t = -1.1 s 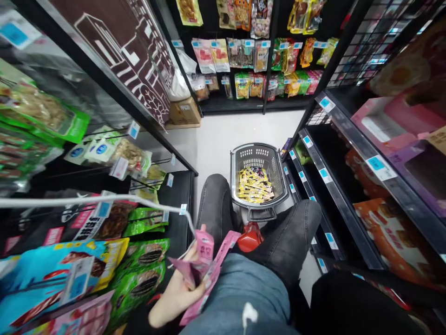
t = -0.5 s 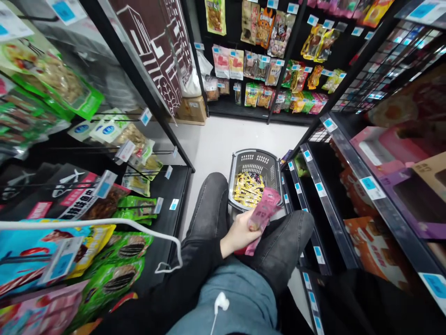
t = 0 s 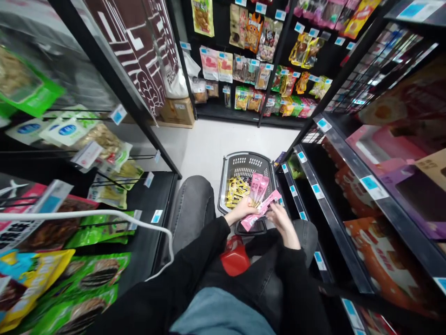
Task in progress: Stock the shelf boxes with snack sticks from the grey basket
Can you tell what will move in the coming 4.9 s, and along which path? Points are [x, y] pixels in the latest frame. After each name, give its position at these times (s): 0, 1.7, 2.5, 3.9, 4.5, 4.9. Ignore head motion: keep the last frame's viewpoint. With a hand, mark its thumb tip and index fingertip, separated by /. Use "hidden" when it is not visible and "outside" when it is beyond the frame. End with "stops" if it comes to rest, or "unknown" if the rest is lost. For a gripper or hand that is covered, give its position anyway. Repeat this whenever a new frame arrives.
bunch of pink snack sticks: [258, 201] [262, 217] [258, 218] [245, 199] [239, 196] [242, 196]
left hand: [260, 212]/[261, 205] [263, 220]/[258, 226] [261, 216]/[256, 224] [249, 202]/[246, 210] [242, 194]/[240, 201] [246, 195]/[242, 202]

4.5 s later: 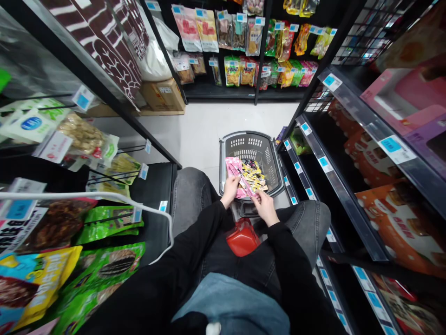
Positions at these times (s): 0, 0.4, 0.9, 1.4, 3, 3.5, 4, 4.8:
bunch of pink snack sticks: [238, 179] [240, 178] [250, 180] [240, 177] [252, 181] [258, 190] [260, 189] [247, 175]
left hand: [241, 176]/[240, 184] [244, 176]/[242, 184] [254, 188]/[253, 188] [243, 176]/[242, 180] [255, 191]/[255, 176] [258, 193]/[261, 187] [260, 203]/[261, 184] [255, 183]/[250, 179]
right hand: [254, 197]/[253, 194] [257, 194]/[255, 193] [255, 195]/[256, 191] [250, 206]/[251, 198] [267, 184]/[266, 183] [267, 183]/[268, 184] [268, 186]/[270, 183] [258, 189]/[257, 180]

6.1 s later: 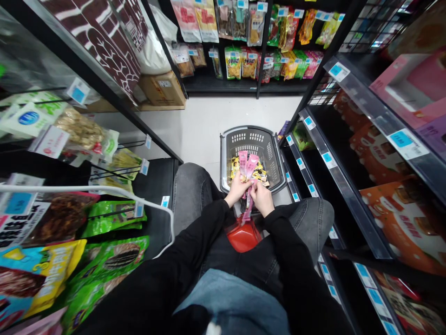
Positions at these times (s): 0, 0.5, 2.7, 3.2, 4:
bunch of pink snack sticks: [248, 177] [238, 168] [234, 171] [243, 171] [245, 174]
left hand: [252, 181]/[247, 174] [245, 174]/[238, 168] unknown
right hand: [253, 188]/[253, 189] [249, 198]/[250, 189] [254, 186]/[255, 186] [255, 187]/[255, 183] [258, 186]/[259, 183]

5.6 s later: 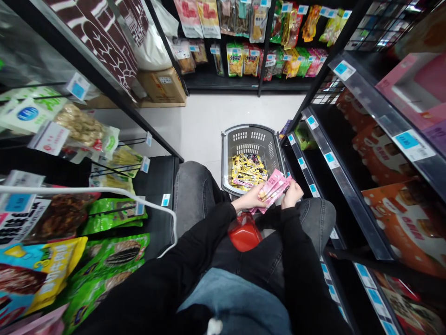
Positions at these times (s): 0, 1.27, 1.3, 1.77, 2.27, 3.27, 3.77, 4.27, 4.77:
bunch of pink snack sticks: [270, 191] [250, 176] [250, 176] [258, 184] [263, 186] [256, 181] [252, 176] stops
left hand: [268, 206]/[271, 185] [251, 176]/[253, 177] [252, 177]/[253, 179] [257, 183]/[262, 181] [263, 193]/[262, 190] [260, 183]/[258, 185] [257, 181]/[254, 183] stops
right hand: [293, 180]/[290, 185] [272, 179]/[271, 179] [273, 178]/[271, 178] [275, 178]/[275, 180] [281, 177]/[278, 175] unknown

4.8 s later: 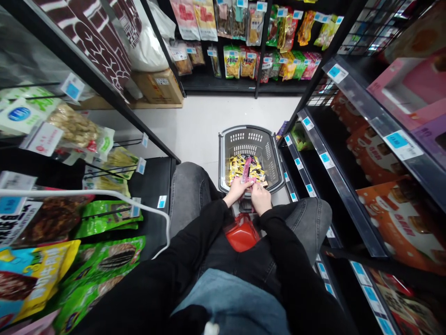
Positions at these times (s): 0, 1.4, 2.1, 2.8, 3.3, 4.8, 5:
bunch of pink snack sticks: [247, 175] [241, 175] [238, 175] [236, 176] [233, 174] [237, 174] [238, 173]
left hand: [255, 182]/[251, 182] [247, 174]/[244, 175] [243, 171]/[240, 173] unknown
right hand: [254, 188]/[252, 187] [256, 197]/[254, 186] [257, 197]/[255, 185] [257, 197]/[253, 187] [255, 196]/[251, 188] [250, 189]/[248, 180] [249, 189]/[248, 181]

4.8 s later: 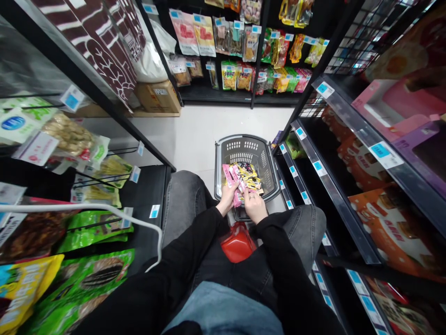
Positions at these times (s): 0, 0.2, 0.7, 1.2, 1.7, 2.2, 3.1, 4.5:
bunch of pink snack sticks: [233, 182] [234, 182] [235, 181] [225, 181] [230, 182] [234, 184] [226, 184] [239, 192]
right hand: [246, 198]/[244, 188] [246, 197]/[244, 189] [249, 193]/[247, 191] [238, 199]/[238, 197] [241, 201]/[241, 196] [242, 196]/[241, 196] [248, 199]/[244, 198] [253, 194]/[253, 190]

